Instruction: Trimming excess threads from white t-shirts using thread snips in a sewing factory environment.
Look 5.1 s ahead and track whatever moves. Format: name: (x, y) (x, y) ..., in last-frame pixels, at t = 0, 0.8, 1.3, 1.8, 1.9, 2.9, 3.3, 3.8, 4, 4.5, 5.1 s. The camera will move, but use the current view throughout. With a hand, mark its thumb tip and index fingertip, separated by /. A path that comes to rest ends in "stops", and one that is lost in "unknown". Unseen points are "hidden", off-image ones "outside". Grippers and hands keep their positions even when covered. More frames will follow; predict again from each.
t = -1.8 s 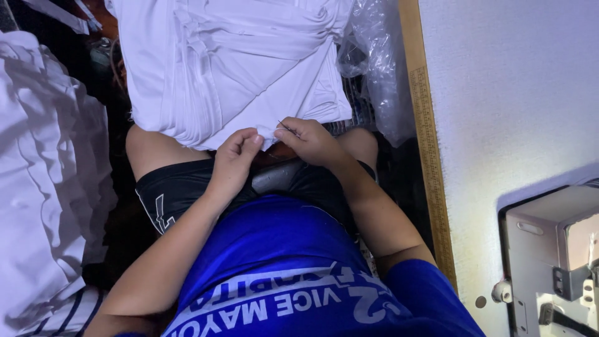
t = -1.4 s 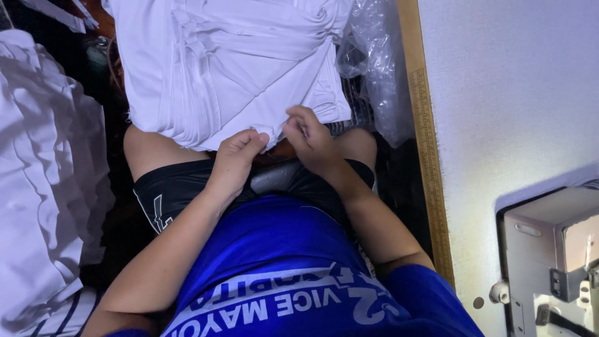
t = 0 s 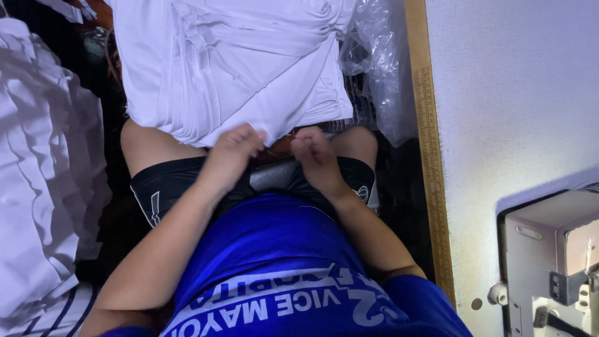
thread snips with pink handle: hidden (296, 133) (291, 130) hidden hidden (289, 143) (311, 143) (293, 141) (291, 142) (309, 156) (314, 166)
bunch of white t-shirts: (231, 56) (232, 60) (231, 58) (234, 54) (234, 54) (235, 56) (235, 54) (235, 54) (235, 55) (233, 57) (237, 36)
left hand: (262, 129)/(262, 143) (263, 154)/(268, 155) (273, 142)/(271, 143) (274, 138)/(281, 146) (275, 137)/(281, 145) (277, 136)/(282, 149) (277, 138)/(281, 149) (275, 140)/(284, 143) (273, 143)/(284, 140) (273, 147)/(282, 146) (230, 67)/outside
right hand: (292, 142)/(292, 140) (285, 137)/(279, 136) (281, 135)/(275, 141) (284, 138)/(282, 133) (287, 137)/(286, 140) (285, 146)/(289, 138) (303, 140)/(302, 136) (288, 147)/(292, 138) (286, 145)/(291, 138) (296, 142)/(296, 142) (298, 157)/(297, 151)

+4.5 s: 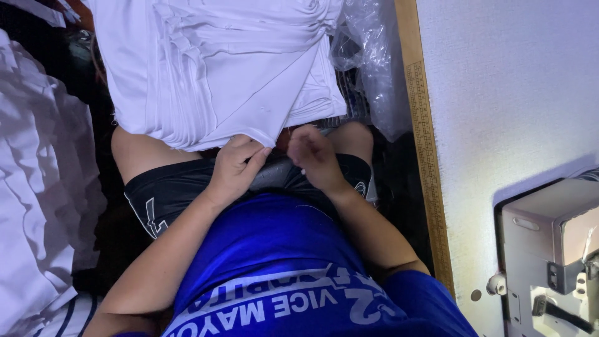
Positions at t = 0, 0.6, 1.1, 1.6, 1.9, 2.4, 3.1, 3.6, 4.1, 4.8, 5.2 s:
thread snips with pink handle: (302, 157) (308, 166) (313, 172) (295, 125) hidden hidden hidden (322, 177) (197, 75) hidden hidden
bunch of white t-shirts: (218, 59) (223, 36) (210, 44) (206, 49) (202, 44) (211, 45) (196, 12) (201, 21) (219, 23) outside outside
left hand: (265, 149)/(274, 148) (217, 69)/outside (261, 113)/(257, 80) (281, 168)/(289, 148) (145, 117)/(191, 90) (96, 67)/(115, 66) (177, 115)/(181, 101) (134, 74)/(103, 56) (188, 108)/(186, 79) (87, 50)/(85, 22) unknown
right hand: (289, 143)/(288, 143) (291, 158)/(290, 151) (308, 151)/(304, 152) (269, 95)/(281, 88) (263, 89)/(270, 60) (292, 105)/(294, 83) (281, 54)/(276, 44) (298, 168)/(308, 173) (182, 121)/outside unknown

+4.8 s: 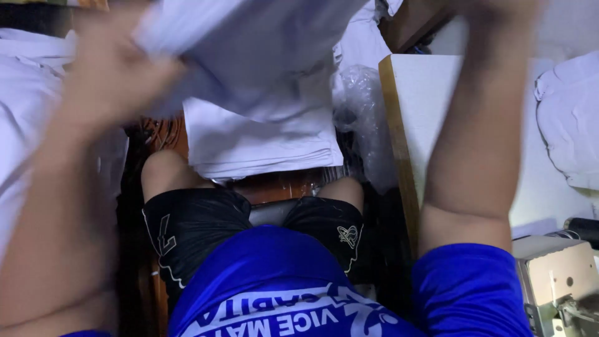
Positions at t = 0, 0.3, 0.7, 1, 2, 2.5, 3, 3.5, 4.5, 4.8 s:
thread snips with pink handle: hidden hidden hidden hidden (318, 188) (298, 177) (301, 162) (301, 175) (306, 168) (300, 166)
bunch of white t-shirts: (267, 42) (281, 57) (295, 72) (303, 80) (268, 113) (265, 110) (271, 102) (269, 102) (271, 94) (268, 96)

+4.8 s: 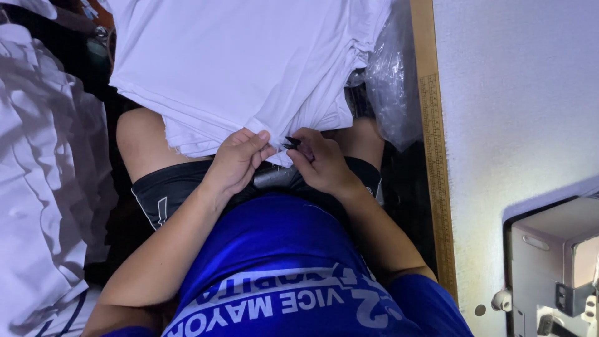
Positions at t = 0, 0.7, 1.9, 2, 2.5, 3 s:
thread snips with pink handle: (297, 145) (295, 148) (296, 136) (298, 135) (307, 137) (296, 158)
left hand: (270, 128)/(273, 137) (264, 131)/(266, 138) (285, 140)/(283, 147) (284, 139)/(283, 141) (277, 131)/(284, 134) (278, 134)/(281, 141)
right hand: (292, 154)/(295, 136) (291, 154)/(294, 140) (277, 141)/(286, 128) (286, 133)/(288, 131) (294, 129)/(292, 136) (290, 141)/(281, 148)

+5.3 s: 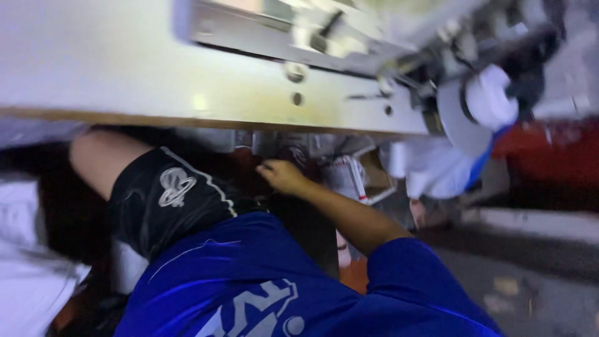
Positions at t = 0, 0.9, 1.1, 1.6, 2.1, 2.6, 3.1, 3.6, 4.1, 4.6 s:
bunch of white t-shirts: (23, 276) outside outside outside outside outside outside outside outside outside
right hand: (259, 172)/(267, 178) (370, 138)/(363, 147) (244, 182)/(251, 184) outside outside outside outside outside outside outside

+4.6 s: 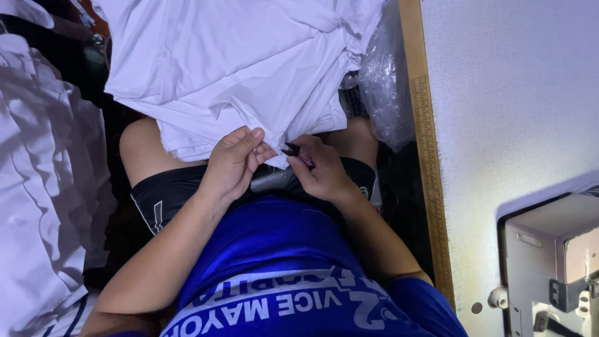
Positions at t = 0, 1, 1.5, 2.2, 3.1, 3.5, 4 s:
left hand: (262, 128)/(265, 138) (276, 134)/(281, 143) (274, 134)/(280, 145) (274, 134)/(280, 145) (270, 127)/(275, 138) (265, 129)/(272, 137) (284, 150)/(287, 147)
right hand: (292, 158)/(295, 142) (292, 154)/(296, 141) (295, 158)/(298, 146) (298, 159)/(299, 151) (327, 159)/(328, 169) (311, 118)/(308, 116) (285, 149)/(288, 138)

